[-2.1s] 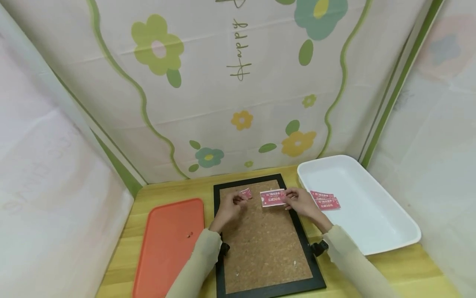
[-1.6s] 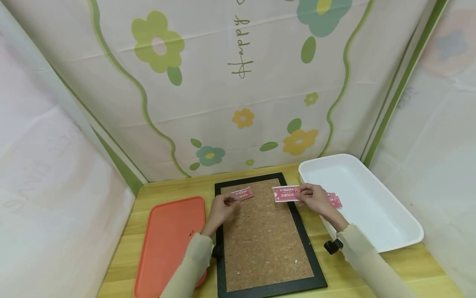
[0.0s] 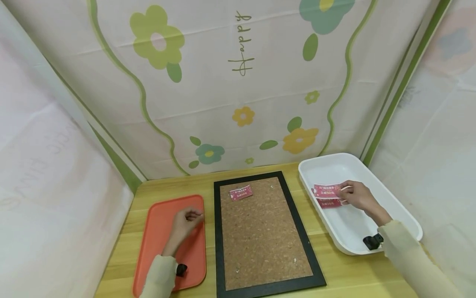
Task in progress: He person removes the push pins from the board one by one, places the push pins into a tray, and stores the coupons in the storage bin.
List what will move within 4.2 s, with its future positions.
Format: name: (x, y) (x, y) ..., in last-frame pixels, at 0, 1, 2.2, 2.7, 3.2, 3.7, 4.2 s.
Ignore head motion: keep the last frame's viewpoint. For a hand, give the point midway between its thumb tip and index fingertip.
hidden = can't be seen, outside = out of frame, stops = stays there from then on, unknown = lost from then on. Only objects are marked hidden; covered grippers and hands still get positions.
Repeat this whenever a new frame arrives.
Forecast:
pink coupon: (326, 191) (330, 204) (334, 208) stops
small push pin: (202, 216) (196, 226) stops
left hand: (201, 218) (195, 229) (192, 230) (189, 222) (199, 208) (209, 201) (223, 198)
right hand: (341, 193) (342, 204) (348, 206) (349, 196) (322, 184) (296, 182) (278, 188)

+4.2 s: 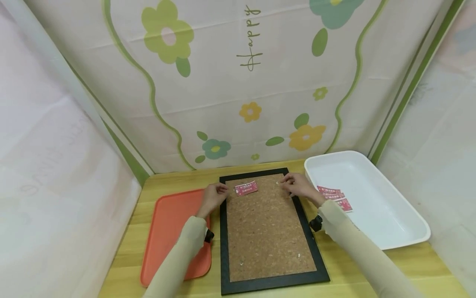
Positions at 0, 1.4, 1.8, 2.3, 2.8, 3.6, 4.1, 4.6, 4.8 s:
left hand: (229, 193) (243, 184) (244, 184) (245, 186) (246, 186) (246, 186) (245, 187) stops
right hand: (283, 185) (259, 185) (256, 185) (253, 186) (254, 187) (254, 189) (255, 190) (262, 188) (265, 188)

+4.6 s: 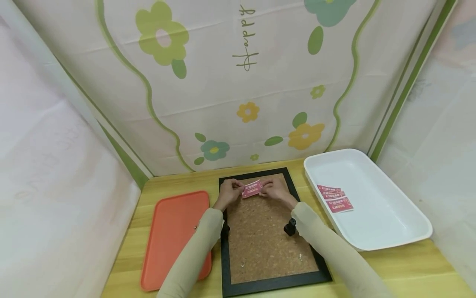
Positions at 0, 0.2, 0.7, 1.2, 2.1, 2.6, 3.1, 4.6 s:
pink coupon: (252, 189) (255, 189) (265, 189) (283, 185) (324, 181) (332, 186) (338, 197) (342, 211)
small push pin: (242, 188) (242, 187) (238, 188) (233, 192) (219, 196) (210, 199) (204, 203) (195, 219)
left hand: (243, 189) (242, 188) (239, 190) (234, 193) (219, 197) (210, 200) (202, 204) (194, 221)
right hand: (261, 189) (265, 189) (277, 188) (295, 184) (338, 181) (348, 185) (352, 196) (354, 210)

